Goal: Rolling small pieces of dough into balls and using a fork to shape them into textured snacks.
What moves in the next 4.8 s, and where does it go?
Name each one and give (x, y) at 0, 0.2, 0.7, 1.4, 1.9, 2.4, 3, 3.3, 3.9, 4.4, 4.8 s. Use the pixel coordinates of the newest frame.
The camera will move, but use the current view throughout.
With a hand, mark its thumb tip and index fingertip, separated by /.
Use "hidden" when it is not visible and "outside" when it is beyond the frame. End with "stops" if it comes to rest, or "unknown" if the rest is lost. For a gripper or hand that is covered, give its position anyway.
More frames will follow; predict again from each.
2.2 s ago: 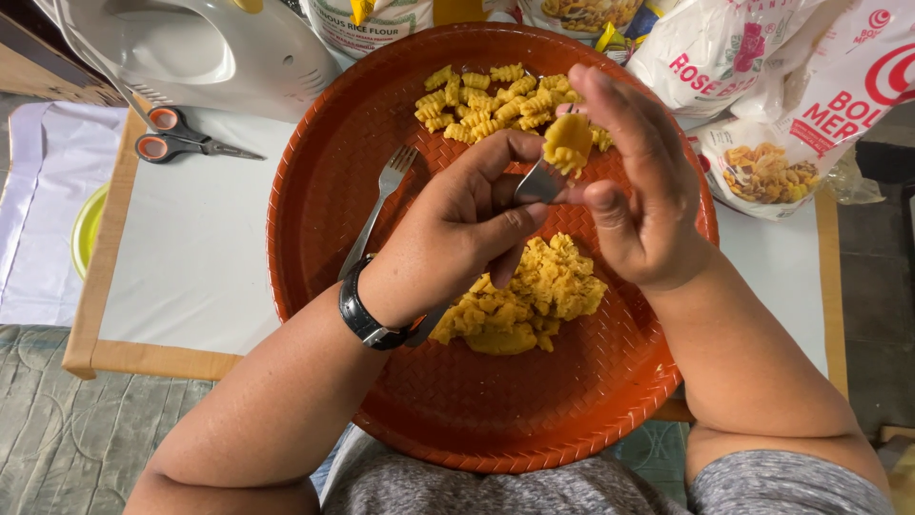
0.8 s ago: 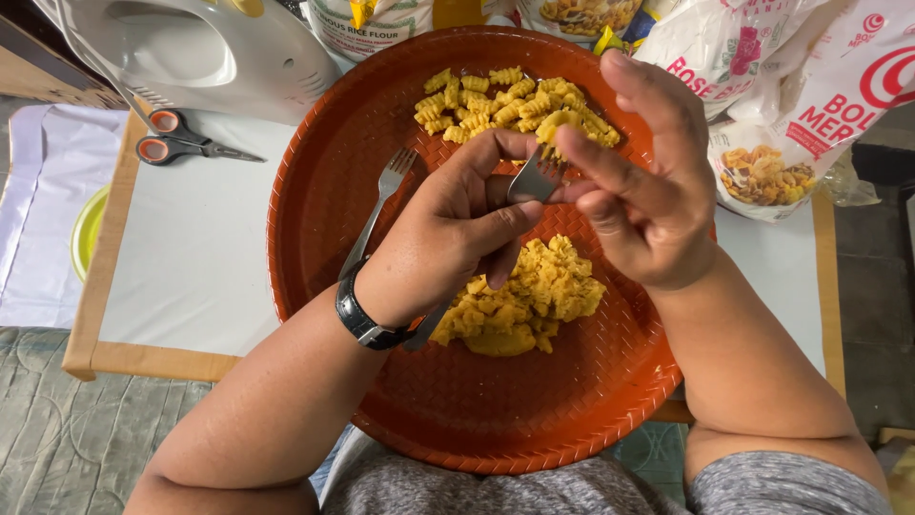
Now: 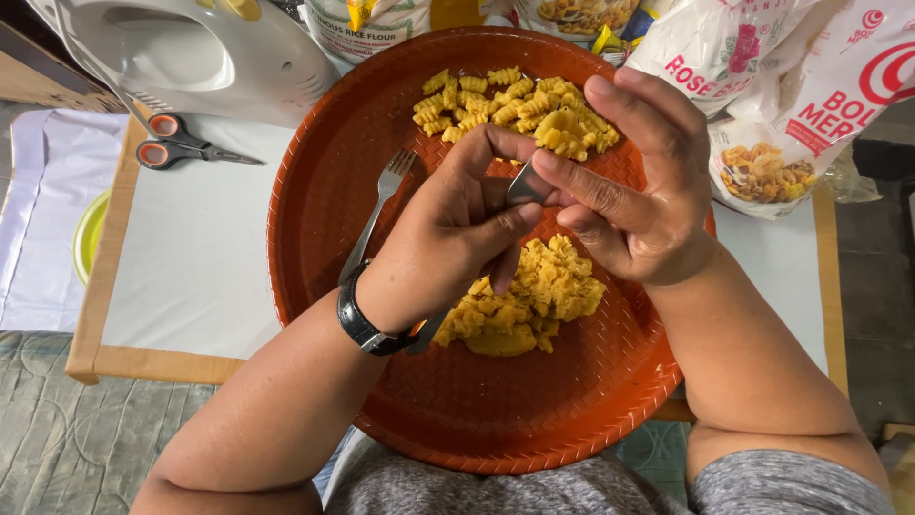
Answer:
metal fork: (523, 192) (522, 192) (522, 189) (537, 202) (540, 204) (540, 206) (541, 205) (541, 205) (539, 209) (542, 208) (490, 164)
small ridged yellow dough piece: (560, 133) (562, 133) (560, 128) (580, 148) (578, 150) (579, 148) (589, 150) (594, 146) (593, 134) (615, 112) (554, 159)
left hand: (540, 203)/(538, 169) (542, 202)/(539, 169) (538, 202)/(537, 160) (547, 215)/(548, 176) (553, 218)/(558, 179) (554, 219)/(560, 180) (554, 222)/(557, 180) (552, 220)/(553, 183) (549, 221)/(553, 184) (550, 222)/(554, 185) (515, 170)/(508, 168)
right hand: (576, 222)/(543, 152) (576, 221)/(544, 151) (589, 203)/(562, 145) (568, 176)/(586, 151) (582, 167)/(589, 150) (589, 169)/(591, 140) (580, 169)/(594, 129) (584, 169)/(598, 123) (604, 148)/(600, 110) (639, 114)/(613, 111) (556, 169)/(560, 132)

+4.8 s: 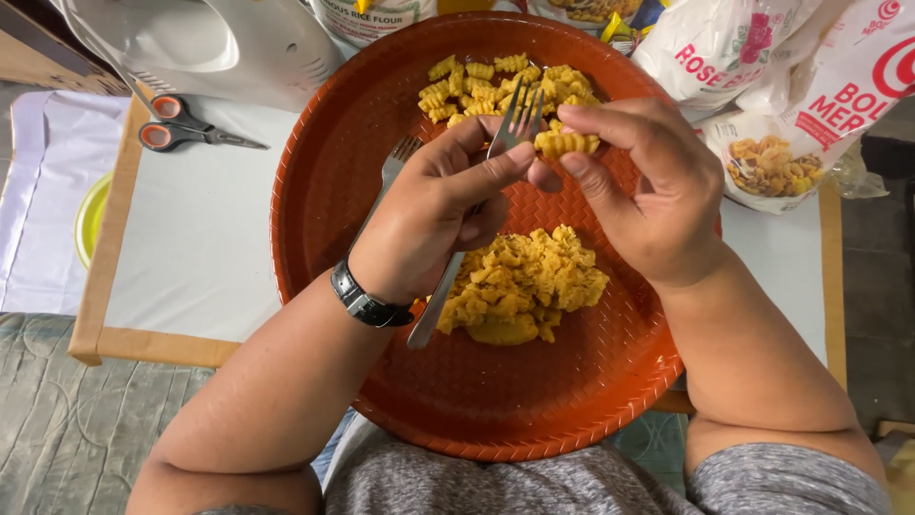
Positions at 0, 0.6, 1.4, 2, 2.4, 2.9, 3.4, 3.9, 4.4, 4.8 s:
metal fork: (500, 149) (485, 153) (472, 148) (475, 150) (458, 120) (458, 121) (466, 144) (463, 134) (464, 123) (470, 121)
small ridged yellow dough piece: (566, 143) (565, 157) (552, 147) (561, 153) (674, 73) (603, 146) stops
left hand: (526, 155)/(518, 154) (530, 158)/(540, 167) (522, 152)/(534, 139) (528, 157)/(530, 146) (483, 121)/(490, 102) (481, 120)/(494, 96) (471, 115)/(499, 91) (459, 114)/(490, 78) (462, 114)/(492, 82) (467, 118)/(501, 84)
right hand: (566, 156)/(571, 117) (569, 171)/(585, 143) (576, 154)/(579, 139) (560, 167)/(564, 129) (674, 75)/(688, 51) (605, 151)/(595, 134) (666, 90)/(654, 75) (567, 289)/(538, 219) (560, 285)/(530, 263) (567, 288)/(537, 246)

